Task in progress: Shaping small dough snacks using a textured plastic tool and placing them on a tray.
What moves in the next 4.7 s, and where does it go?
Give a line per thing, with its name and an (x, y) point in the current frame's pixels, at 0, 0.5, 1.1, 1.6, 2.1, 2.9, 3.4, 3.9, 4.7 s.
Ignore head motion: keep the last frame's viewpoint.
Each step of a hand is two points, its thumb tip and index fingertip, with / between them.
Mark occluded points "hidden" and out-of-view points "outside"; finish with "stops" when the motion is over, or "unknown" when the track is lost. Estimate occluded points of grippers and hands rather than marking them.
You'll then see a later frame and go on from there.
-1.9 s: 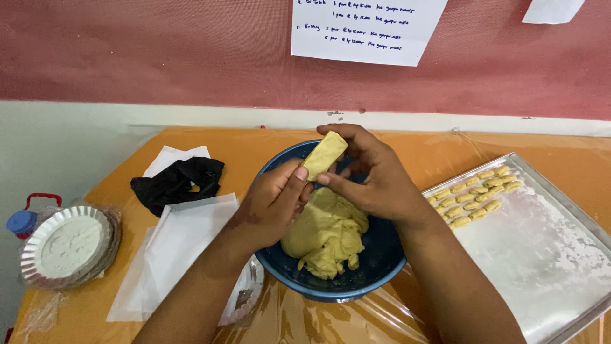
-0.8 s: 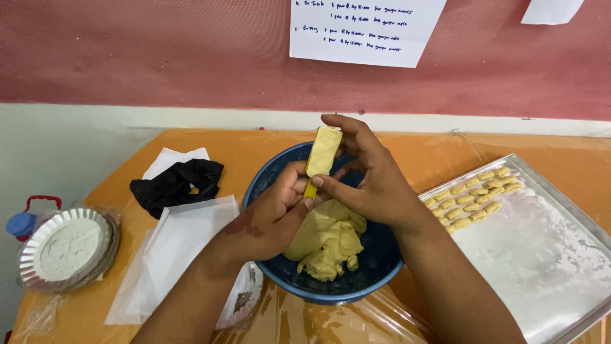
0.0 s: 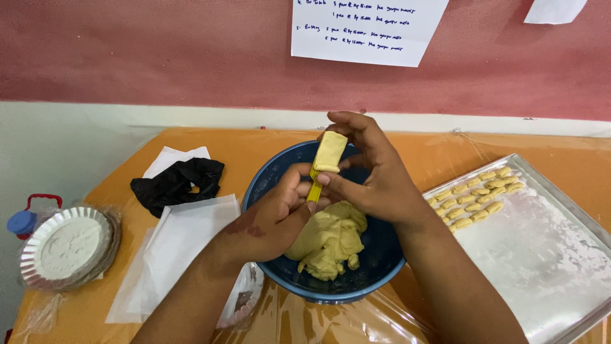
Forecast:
yellow ridged plastic paddle: (325, 162) (325, 164) (325, 164) (325, 165) (328, 163) (322, 155) (313, 150) (317, 153) (318, 152)
small rolled dough piece: (330, 152) (332, 150) (333, 145) (337, 139) (342, 133) (473, 105) (511, 193) (508, 200) (505, 199)
left hand: (312, 204)/(329, 175) (313, 204)/(330, 174) (313, 204)/(327, 170) (311, 204)/(321, 174) (312, 205)/(323, 173) (324, 192)/(320, 167) (311, 190)/(313, 161) (313, 192)/(316, 163) (316, 192)/(316, 161)
right hand: (320, 175)/(334, 111) (325, 165)/(339, 112) (328, 157)/(339, 127) (342, 138)/(342, 128) (343, 139)/(342, 122) (459, 110)/(456, 92) (501, 196)/(505, 189) (512, 206)/(507, 197) (515, 209)/(508, 192)

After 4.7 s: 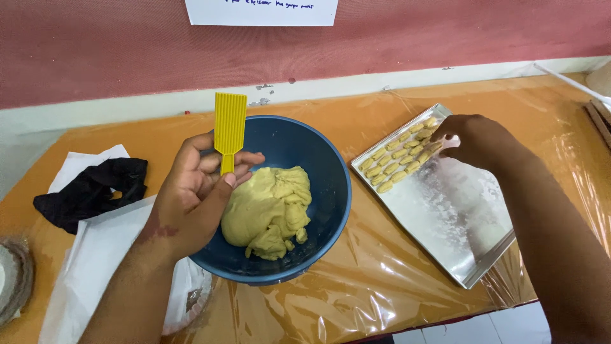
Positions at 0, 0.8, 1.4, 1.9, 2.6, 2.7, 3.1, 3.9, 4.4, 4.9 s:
yellow ridged plastic paddle: (229, 131) (200, 127) (197, 132) (196, 130) (205, 130) (201, 130) (193, 129) (203, 129) stops
large lump of yellow dough: (267, 210) (267, 210) (264, 216) (256, 224) (256, 216) (259, 203) (238, 228) (244, 204) (227, 205) (227, 205)
left hand: (234, 175)/(231, 141) (200, 152)/(202, 141) (189, 159)/(195, 145) (188, 161)/(194, 143) (194, 161)/(198, 145) (192, 162)/(198, 146) (185, 158)/(190, 143) (191, 160)/(196, 144) stops
right hand: (441, 155)/(434, 141) (279, 189)/(263, 181) (252, 186)/(247, 178) (224, 195)/(228, 187) (244, 217)/(224, 190) (251, 196)/(234, 168) (223, 233)/(223, 228) (266, 181)/(239, 164) (244, 215)/(252, 205) (276, 255)/(279, 254)

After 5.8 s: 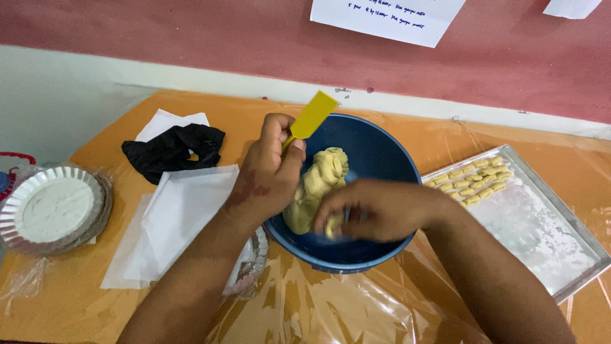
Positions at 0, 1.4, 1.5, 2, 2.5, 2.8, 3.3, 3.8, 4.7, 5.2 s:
yellow ridged plastic paddle: (309, 120) (307, 123) (307, 123) (313, 133) (307, 133) (304, 128) (301, 131) (303, 136) (294, 131) (298, 137)
small dough ball: (333, 226) (386, 176) (384, 173) (351, 162) (331, 151) (328, 146) stops
left hand: (293, 141)/(297, 127) (301, 144)/(300, 130) (300, 144)/(299, 130) (325, 156)/(324, 145) (325, 153)/(323, 142) (326, 151)/(321, 138) (319, 144)/(316, 151) (322, 144)/(320, 148) (316, 140)/(307, 158) (321, 148)/(313, 156)
right hand: (331, 232)/(317, 236) (378, 185)/(373, 174) (377, 178)/(369, 173) (355, 172)/(342, 161) (327, 173)/(323, 141) (339, 142)/(329, 134) (330, 146)/(329, 122) (331, 150)/(326, 132) (327, 160)/(325, 132) (330, 147)/(326, 133)

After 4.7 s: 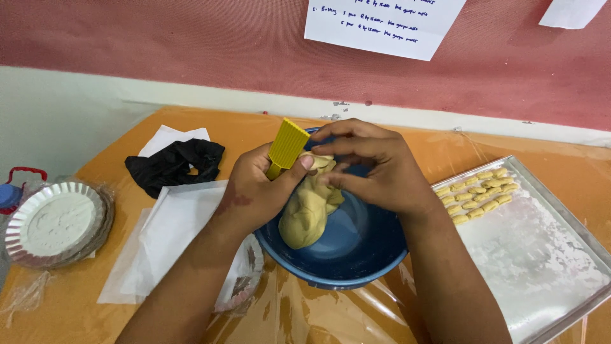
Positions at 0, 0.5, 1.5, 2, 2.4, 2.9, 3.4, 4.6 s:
yellow ridged plastic paddle: (285, 147) (290, 153) (291, 151) (299, 154) (303, 164) (301, 160) (305, 144) (302, 161)
small dough ball: (319, 161) (321, 160) (322, 169) (329, 169) (342, 148) (336, 166) (364, 179) (323, 159)
tiny dough scrap: hidden hidden hidden hidden hidden (349, 163) (358, 233) (358, 233)
left hand: (308, 156)/(299, 173) (313, 163)/(306, 171) (311, 159)/(307, 179) (310, 164)/(310, 179) (312, 174)/(310, 186) (326, 174)/(316, 165) (309, 160)/(308, 144) (292, 172)/(310, 153)
right hand: (317, 176)/(314, 149) (320, 163)/(315, 149) (314, 174)/(307, 155) (322, 168)/(323, 166) (347, 145)/(331, 136) (327, 175)/(321, 165) (365, 180)/(351, 176) (315, 165)/(317, 139)

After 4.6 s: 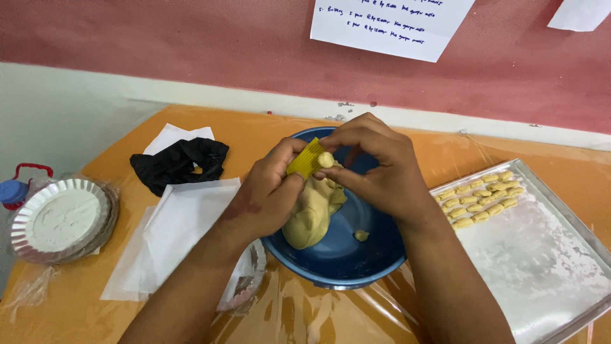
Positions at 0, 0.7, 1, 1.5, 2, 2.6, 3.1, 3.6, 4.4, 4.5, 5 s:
small dough ball: (326, 160) (320, 163) (322, 164) (322, 169) (318, 161) (317, 165) (319, 171) (320, 161) (317, 168) (316, 169) (321, 163)
left hand: (295, 172)/(313, 153) (313, 162)/(317, 170) (312, 164)/(319, 167) (315, 168)/(323, 177) (307, 157)/(317, 167) (320, 167)/(321, 176) (317, 174)/(325, 176) (307, 160)/(321, 169) (314, 167)/(317, 186) (313, 169)/(320, 186) (320, 173)/(316, 176)
right hand: (318, 166)/(320, 139) (326, 164)/(324, 148) (324, 166)/(321, 148) (325, 162)/(322, 163) (329, 163)/(320, 158) (326, 164)/(323, 164) (327, 159)/(326, 164) (325, 166)/(322, 159) (327, 166)/(324, 170) (327, 164)/(324, 170) (332, 155)/(329, 160)

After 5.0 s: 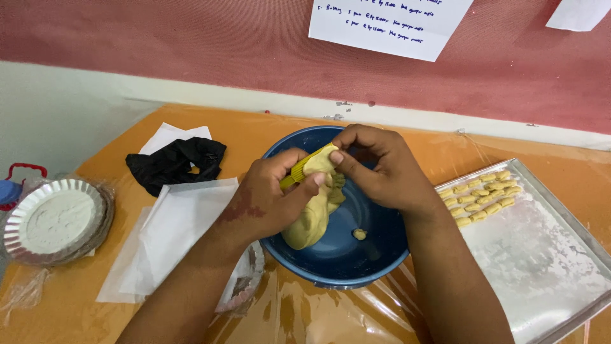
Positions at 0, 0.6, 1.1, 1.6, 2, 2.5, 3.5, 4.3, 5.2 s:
yellow ridged plastic paddle: (307, 165) (311, 159) (307, 142) (324, 147) (320, 154) (317, 154) (319, 166) (321, 154) (321, 133)
small dough ball: (321, 162) (331, 156) (325, 160) (319, 168) (318, 175) (316, 174) (318, 187) (320, 169) (320, 147)
left hand: (320, 172)/(316, 175) (312, 163)/(306, 161) (311, 156)/(299, 143) (316, 165)/(315, 150) (313, 168)/(313, 158) (310, 164)/(310, 146) (309, 168)/(313, 172) (316, 172)/(314, 178) (316, 167)/(319, 180)
right hand: (331, 154)/(329, 160) (344, 150)/(330, 125) (327, 161)/(326, 149) (321, 169)/(318, 147) (325, 164)/(318, 162) (321, 177)/(318, 162) (325, 168)/(324, 172) (328, 156)/(323, 158) (320, 174)/(322, 162)

